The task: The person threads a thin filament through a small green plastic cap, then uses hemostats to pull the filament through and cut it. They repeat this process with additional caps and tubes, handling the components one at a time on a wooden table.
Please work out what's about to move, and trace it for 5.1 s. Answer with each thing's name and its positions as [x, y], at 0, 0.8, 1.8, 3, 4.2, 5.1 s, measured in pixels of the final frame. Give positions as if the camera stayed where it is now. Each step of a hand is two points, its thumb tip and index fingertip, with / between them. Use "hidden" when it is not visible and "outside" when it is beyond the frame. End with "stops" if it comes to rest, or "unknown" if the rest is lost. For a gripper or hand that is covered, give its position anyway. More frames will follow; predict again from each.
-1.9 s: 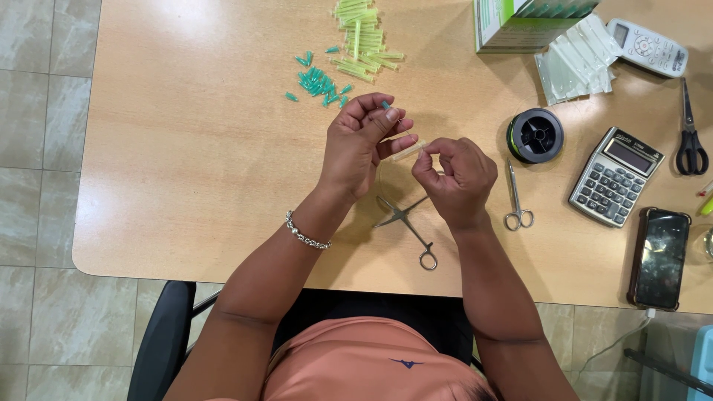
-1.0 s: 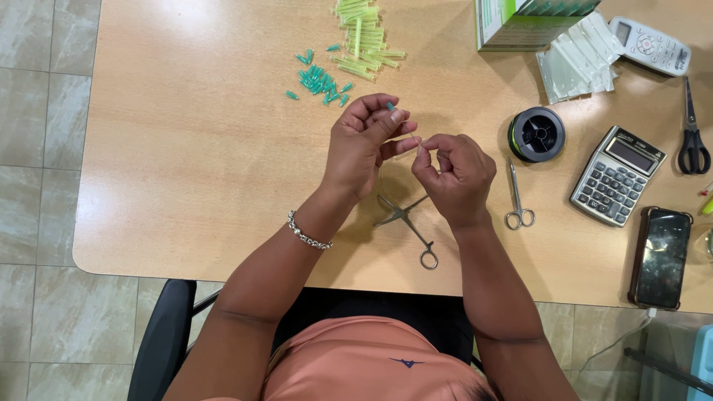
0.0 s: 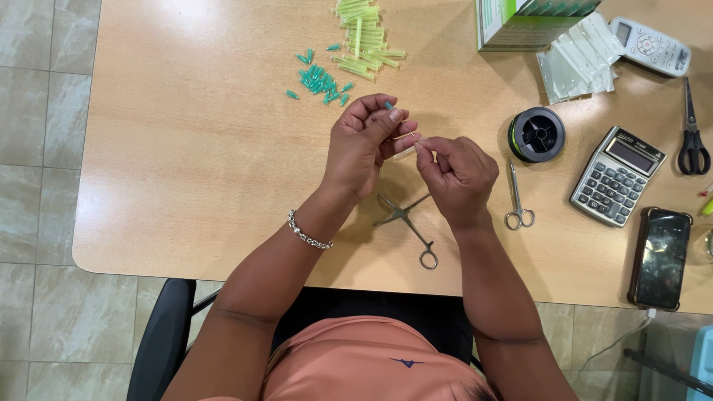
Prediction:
needle with green plastic hub: [390, 107] [384, 103] [383, 100] [420, 115] [459, 139] [460, 144]
left hand: [397, 112]/[393, 102] [391, 107]/[385, 98] [388, 106]/[374, 86] [423, 126]/[419, 111] [459, 149]/[460, 134] [462, 154]/[462, 139]
right hand: [422, 140]/[425, 142] [418, 139]/[422, 142] [412, 144]/[424, 139] [683, 122]/[663, 117] [500, 108]/[501, 97] [470, 119]/[470, 114]

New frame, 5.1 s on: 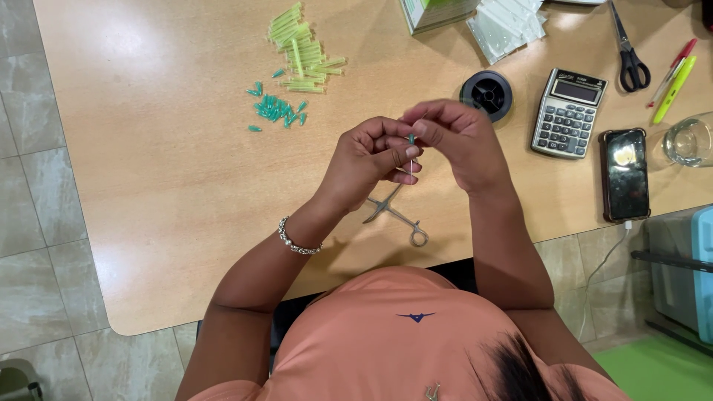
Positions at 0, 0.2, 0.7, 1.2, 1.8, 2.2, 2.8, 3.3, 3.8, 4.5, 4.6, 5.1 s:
needle with green plastic hub: [412, 140] [412, 140] [414, 142] [415, 142] [414, 142] [356, 101] [365, 106] [365, 108] [367, 110] [385, 119] stops
curved steel hemostat: [385, 207] [385, 207] [385, 207] [385, 207] [385, 207] [385, 207] [399, 227] [407, 224] [402, 181] [400, 168] [398, 166] [396, 162]
thin pale filament: [413, 129] [414, 129] [391, 105] [391, 105] [392, 104] hidden hidden hidden [377, 85] stops
left hand: [415, 149]/[413, 134] [415, 150]/[414, 136] [417, 153]/[416, 138] [417, 153]/[416, 139] [416, 152]/[414, 137] [357, 104]/[356, 96] [358, 109]/[352, 103] [359, 111]/[354, 106] [361, 114]/[355, 112] [375, 121]/[369, 120] [378, 124]/[370, 122] [381, 127]/[373, 122]
right hand: [413, 118]/[412, 112] [414, 118]/[412, 118] [422, 110]/[419, 116] [421, 109]/[420, 117] [424, 106]/[418, 107] [406, 206]/[400, 169] [430, 232]/[411, 200] [427, 222]/[428, 211] [415, 202]/[400, 192] [393, 211]/[390, 199] [390, 207]/[387, 197] [387, 200]/[386, 195]

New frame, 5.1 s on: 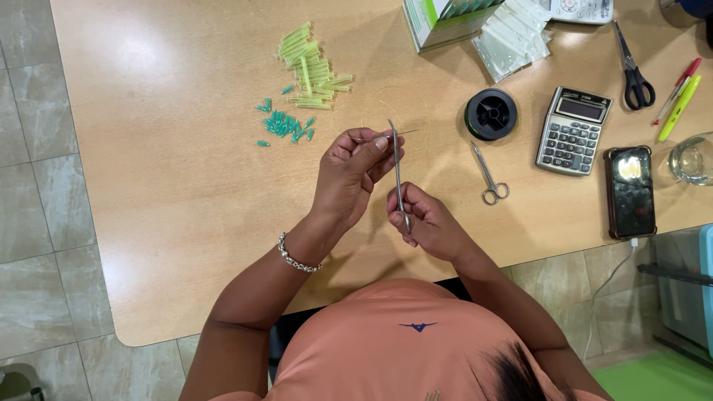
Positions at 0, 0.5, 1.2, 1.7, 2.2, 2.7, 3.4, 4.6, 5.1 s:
left hand: [384, 141]/[376, 136] [387, 142]/[390, 140] stops
right hand: [390, 212]/[388, 207] [388, 213]/[388, 205] [389, 220]/[390, 211] [392, 217]/[390, 211] [391, 217]/[391, 212] [418, 222]/[395, 225] [386, 218]/[390, 213] [383, 214]/[392, 210] [387, 211]/[402, 206]

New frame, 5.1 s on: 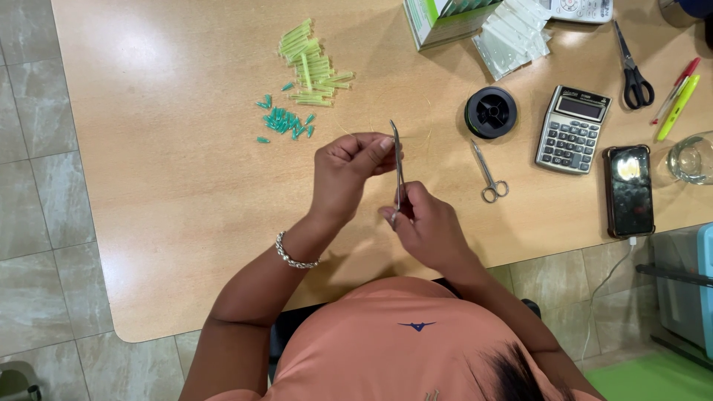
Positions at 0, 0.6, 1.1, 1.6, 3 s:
needle with green plastic hub: [394, 139] [378, 126] [385, 132] [431, 174] [387, 166]
curved steel hemostat: [400, 174] [404, 188] [386, 210] [403, 222] [383, 220]
left hand: [389, 141]/[391, 143] [375, 128]/[378, 124] [379, 132]/[385, 127] [423, 171]/[425, 176] [383, 170]/[383, 159]
right hand: [385, 210]/[401, 205] [391, 236]/[396, 209] [403, 227]/[402, 209] [436, 184]/[439, 175] [399, 227]/[392, 212]

